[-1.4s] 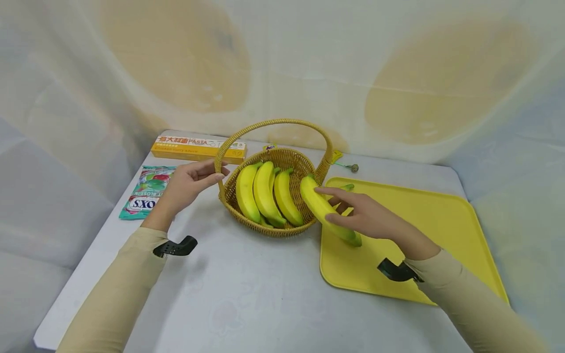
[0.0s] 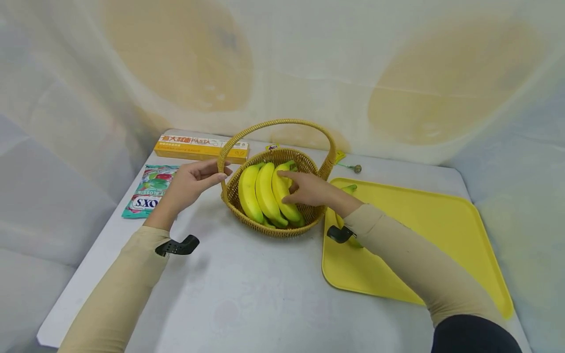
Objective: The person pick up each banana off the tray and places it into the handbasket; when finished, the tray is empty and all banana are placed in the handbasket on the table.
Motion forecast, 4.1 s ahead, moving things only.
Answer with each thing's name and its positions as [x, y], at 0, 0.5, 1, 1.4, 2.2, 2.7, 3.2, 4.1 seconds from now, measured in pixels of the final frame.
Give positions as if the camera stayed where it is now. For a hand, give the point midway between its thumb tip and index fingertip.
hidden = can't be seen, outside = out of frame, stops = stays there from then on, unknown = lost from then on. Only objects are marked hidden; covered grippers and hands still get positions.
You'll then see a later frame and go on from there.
yellow banana: [343, 219] [343, 219] [346, 217] [355, 219] [362, 213] [336, 209] [310, 193] [300, 194]
right hand: [281, 186] [311, 190] [343, 207] [354, 214] [360, 206] [332, 200] [305, 179] [296, 183]

